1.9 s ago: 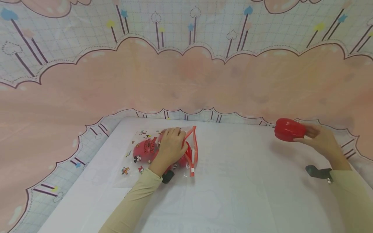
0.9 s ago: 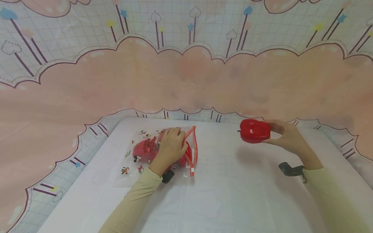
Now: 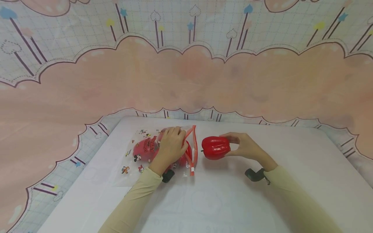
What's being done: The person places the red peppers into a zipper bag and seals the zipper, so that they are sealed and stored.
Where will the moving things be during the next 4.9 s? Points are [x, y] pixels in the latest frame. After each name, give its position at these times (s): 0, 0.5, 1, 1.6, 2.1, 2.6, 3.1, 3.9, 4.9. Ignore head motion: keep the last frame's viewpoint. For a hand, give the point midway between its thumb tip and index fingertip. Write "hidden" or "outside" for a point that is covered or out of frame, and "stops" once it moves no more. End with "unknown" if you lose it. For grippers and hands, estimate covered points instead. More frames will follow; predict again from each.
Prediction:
red bell pepper: [216, 148] [206, 152] [201, 154] [198, 151] [199, 147] [198, 144] [200, 139] [195, 141] [189, 146]
right hand: [217, 146] [207, 150] [203, 151] [200, 149] [200, 145] [200, 142] [201, 139] [193, 141] [190, 146]

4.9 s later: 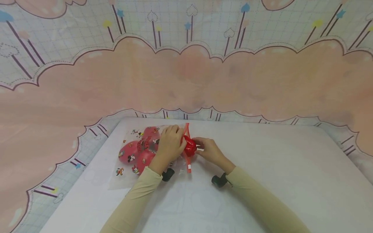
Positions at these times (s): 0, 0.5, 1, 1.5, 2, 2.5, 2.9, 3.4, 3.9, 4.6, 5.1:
red bell pepper: [188, 146] [188, 148] [187, 146] [184, 145] [182, 147] [186, 146] [186, 147] [181, 148] [182, 151] [182, 156] [187, 159]
left hand: [180, 135] [180, 135] [179, 136] [178, 135] [178, 135] [180, 138] [180, 139] [178, 138] [177, 137] [181, 142] [186, 148]
right hand: [189, 146] [189, 148] [185, 146] [183, 146] [184, 152] [189, 151] [188, 146] [182, 148] [183, 152] [187, 134] [189, 131]

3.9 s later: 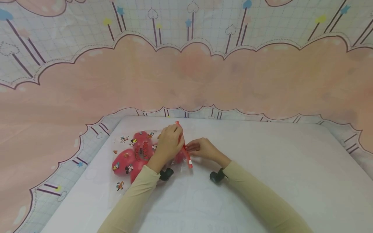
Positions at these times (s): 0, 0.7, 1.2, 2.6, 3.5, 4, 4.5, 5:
red bell pepper: [183, 149] [184, 155] [188, 158] [200, 154] [197, 148] stops
clear cartoon-print zipper bag: [148, 159] [153, 157] [157, 157] [175, 146] stops
left hand: [178, 136] [182, 141] [187, 146] [197, 156] [197, 159] [195, 164] [189, 178] [191, 183]
right hand: [184, 151] [188, 133] [190, 130] [206, 147] [204, 155] [205, 157] [206, 156] [205, 153]

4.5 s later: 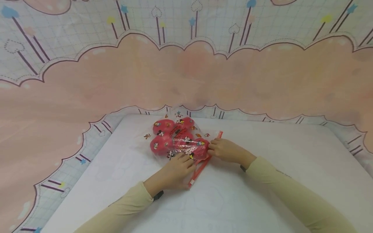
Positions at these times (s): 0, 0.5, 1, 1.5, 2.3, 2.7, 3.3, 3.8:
red bell pepper: [199, 150] [199, 149] [201, 150] [199, 136] hidden hidden hidden [198, 127]
clear cartoon-print zipper bag: [178, 143] [178, 143] [180, 141] [180, 132] [179, 127] [179, 128] [181, 131] [181, 132]
left hand: [190, 177] [192, 182] [193, 175] [183, 140] [172, 131] [173, 134] [175, 140] [173, 145]
right hand: [208, 156] [207, 152] [208, 146] [208, 132] [178, 133] [178, 135] [188, 140] [199, 137]

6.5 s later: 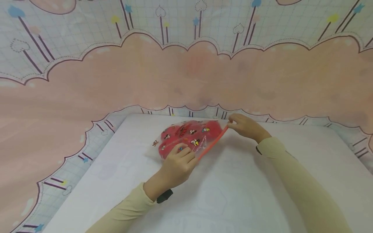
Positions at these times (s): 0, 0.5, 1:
left hand: [194, 161] [208, 172] unknown

